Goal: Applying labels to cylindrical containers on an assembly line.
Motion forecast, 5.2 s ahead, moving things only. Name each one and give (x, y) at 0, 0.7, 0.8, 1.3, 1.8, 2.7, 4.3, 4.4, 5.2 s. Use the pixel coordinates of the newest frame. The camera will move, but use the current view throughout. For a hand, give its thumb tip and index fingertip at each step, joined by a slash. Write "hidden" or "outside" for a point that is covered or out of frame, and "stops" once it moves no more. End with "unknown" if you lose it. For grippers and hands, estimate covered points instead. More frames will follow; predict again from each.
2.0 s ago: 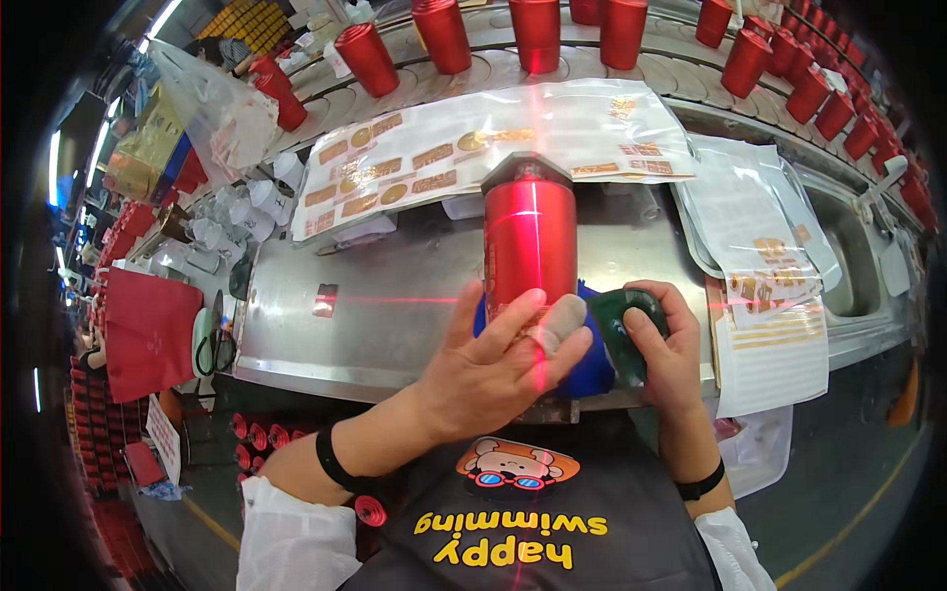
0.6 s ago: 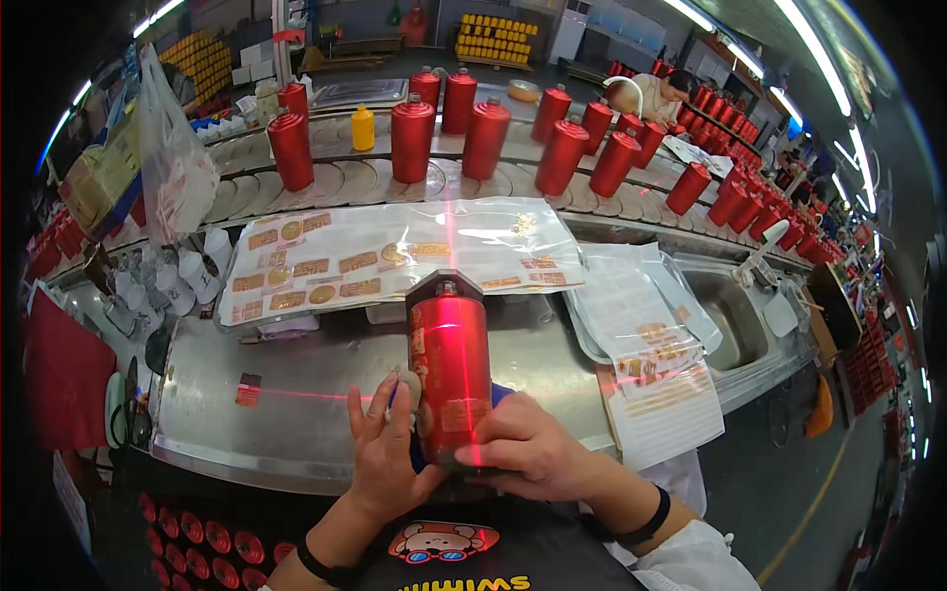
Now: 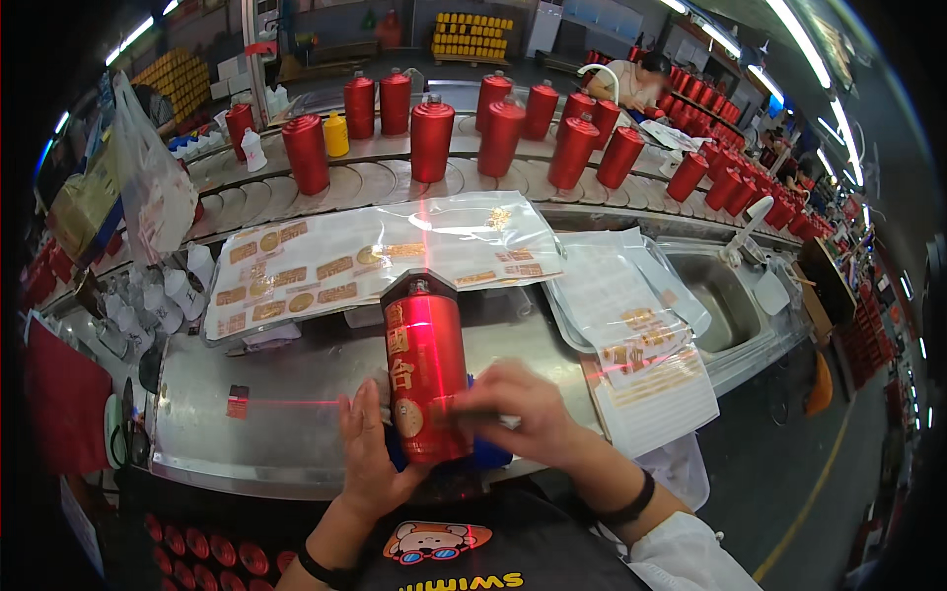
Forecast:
red bottle with gold lettering: (426, 369) (428, 372) (435, 367) (427, 370) (426, 367) (409, 360) stops
green plastic scraper: (471, 414) (476, 453) (478, 390) (475, 361) (451, 402) (486, 390) (431, 457) (449, 433) (413, 408)
left hand: (437, 455)/(372, 386) (436, 457)/(369, 387) (448, 452)/(385, 378) (446, 453)/(389, 377) (445, 456)/(387, 377) (440, 444)/(427, 386) (418, 447)/(364, 359) (423, 450)/(365, 363) (438, 444)/(370, 364)
right hand: (468, 434)/(464, 407) (482, 471)/(465, 445) (482, 404)/(477, 379) (471, 365)/(471, 346) (451, 406)/(446, 386) (478, 377)/(483, 369) (448, 443)/(425, 416) (444, 430)/(426, 400) (442, 441)/(414, 422)

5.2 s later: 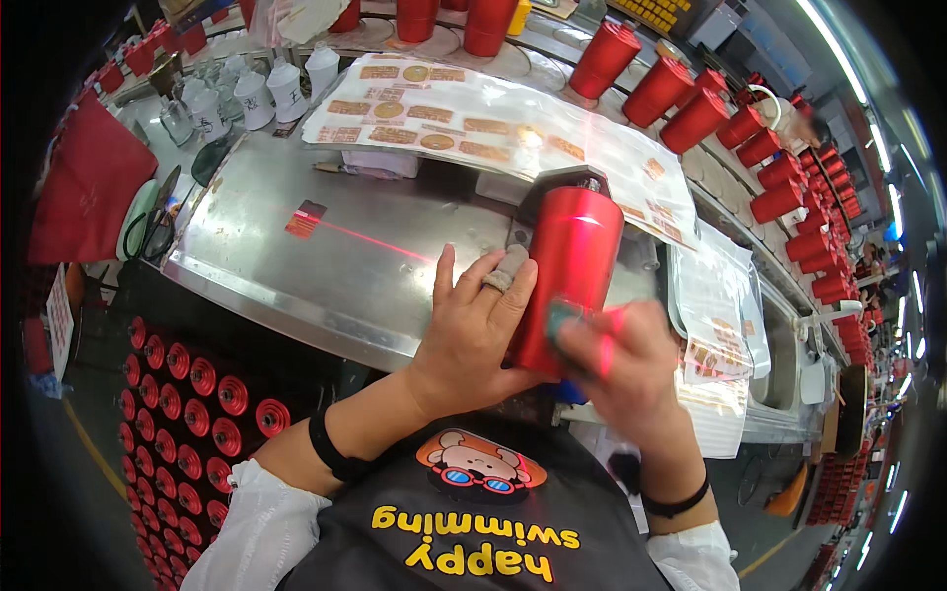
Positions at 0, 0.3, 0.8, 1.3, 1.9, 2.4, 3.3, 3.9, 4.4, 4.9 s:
green plastic scraper: (565, 328) (545, 418) (628, 336) (628, 344) (551, 315) (600, 344) (583, 345) (575, 385) (601, 386) (592, 366)
left hand: (550, 370)/(529, 258) (545, 370)/(523, 260) (541, 376)/(518, 260) (548, 372)/(528, 262) (546, 377)/(531, 272) (540, 382)/(532, 276) (538, 377)/(526, 271) (531, 374)/(513, 269) unknown
right hand: (572, 374)/(568, 346) (566, 386)/(566, 359) (630, 322)/(638, 317) (625, 328)/(630, 316) (564, 302)/(573, 273) (616, 322)/(622, 304) (607, 329)/(605, 314) (577, 397)/(595, 385) (590, 390)/(607, 371) (583, 395)/(593, 379)

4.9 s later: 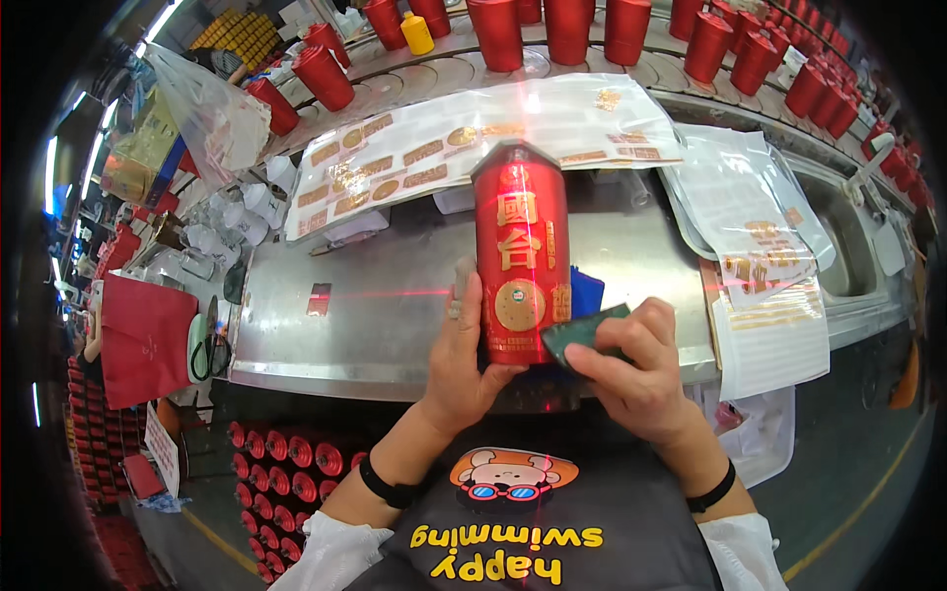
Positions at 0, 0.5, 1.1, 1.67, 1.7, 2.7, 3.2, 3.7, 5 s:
green plastic scraper: (582, 335) (599, 313) (644, 309) hidden hidden hidden hidden hidden hidden
thin gold label strip: hidden hidden hidden hidden hidden (753, 320) (752, 323) (743, 333) (538, 341)
right hand: (590, 368)/(578, 350) (602, 293)/(602, 288) (647, 285)/(643, 277) (783, 335)/(776, 318) (781, 334)/(774, 317) (775, 329)/(778, 312) (773, 339)/(776, 320) (758, 347)/(757, 329) (557, 344)/(573, 332)

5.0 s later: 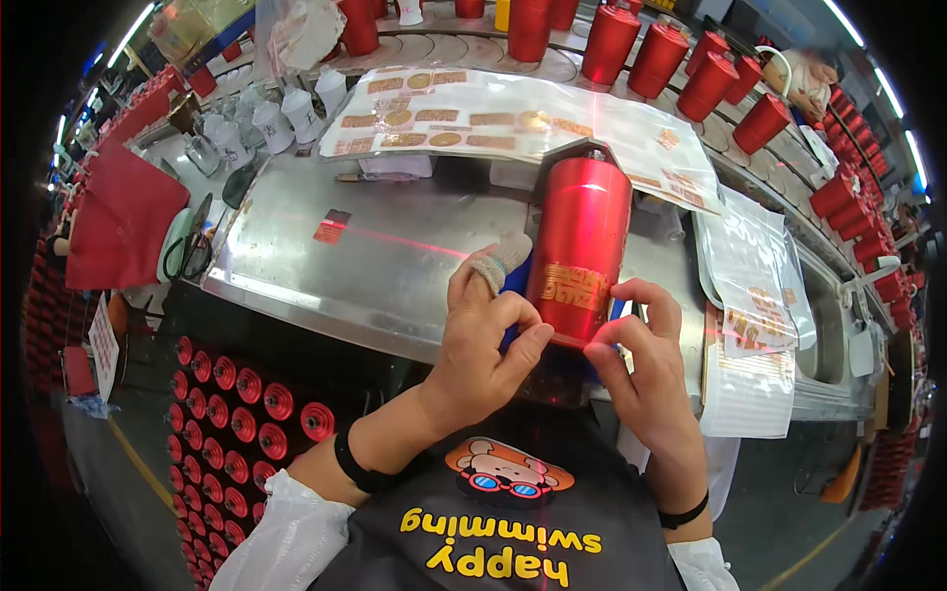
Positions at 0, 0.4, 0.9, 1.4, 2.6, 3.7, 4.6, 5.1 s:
red bottle with gold lettering: (579, 248) (578, 248) (579, 249) (577, 248) (556, 231) (545, 218) stops
thin gold label strip: (570, 341) (566, 339) (577, 340) (579, 340) (573, 327) (562, 314) (573, 317) (569, 320)
left hand: (544, 331)/(530, 324) (537, 333)/(520, 319) (545, 327)/(520, 303) (546, 327)/(521, 298) (520, 353)/(527, 344) (519, 343)/(531, 336) (523, 342)/(536, 340) (522, 344)/(528, 348)
right hand: (586, 350)/(604, 342) (593, 347)/(607, 344) (604, 349)/(617, 348) (612, 350)/(624, 350) (596, 334)/(603, 339) (584, 322)/(597, 328) (596, 314)/(600, 330) (591, 324)/(602, 334)

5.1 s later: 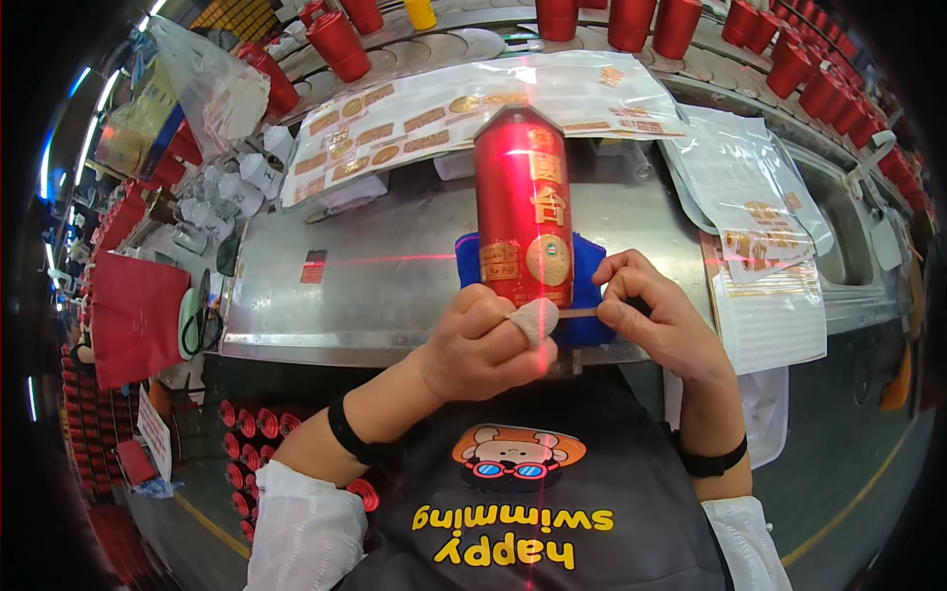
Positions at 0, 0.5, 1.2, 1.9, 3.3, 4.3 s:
red bottle with gold lettering: (524, 213) (533, 220) stops
left hand: (534, 348)/(538, 354) (531, 360)/(540, 364) (545, 360)/(552, 367) stops

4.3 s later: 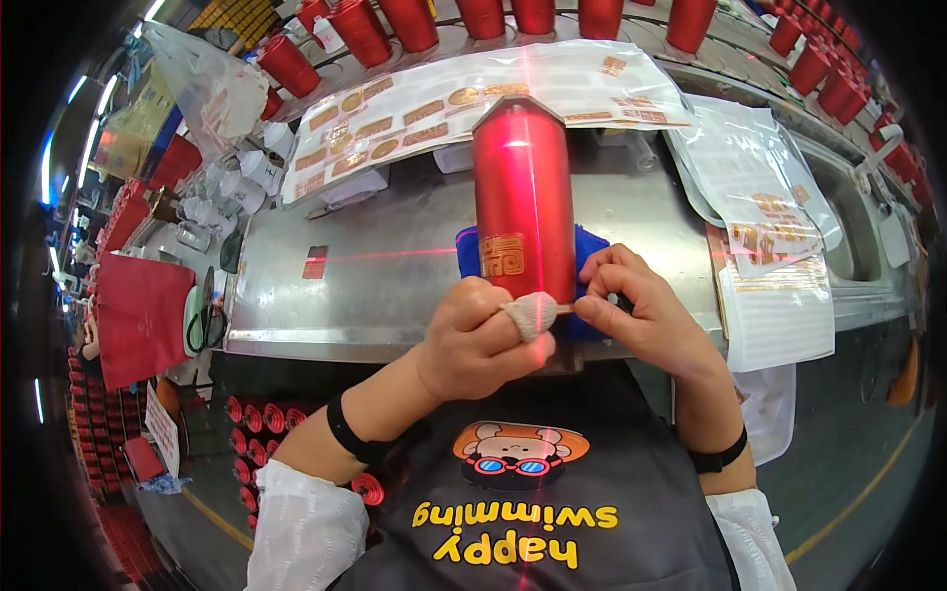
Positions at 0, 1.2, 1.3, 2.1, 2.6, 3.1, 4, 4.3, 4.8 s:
green plastic scraper: hidden hidden hidden hidden (622, 328) (599, 338) stops
thin gold label strip: (564, 309) (559, 308) (563, 309) (556, 308) (553, 309) (512, 309) (512, 310) (512, 310) (527, 310)
left hand: (534, 347)/(541, 345) (534, 346)/(542, 343) (538, 345)/(548, 342) (524, 346)/(531, 342) (530, 304)/(500, 272) (541, 297)/(510, 261) (533, 294)/(502, 253) (530, 291)/(503, 254) (529, 349)/(541, 350)
right hand: (578, 309)/(597, 309) (573, 311)/(590, 307) (575, 310)/(590, 307) (578, 321)/(590, 310) (630, 310)/(614, 270) (603, 317)/(585, 287) unknown

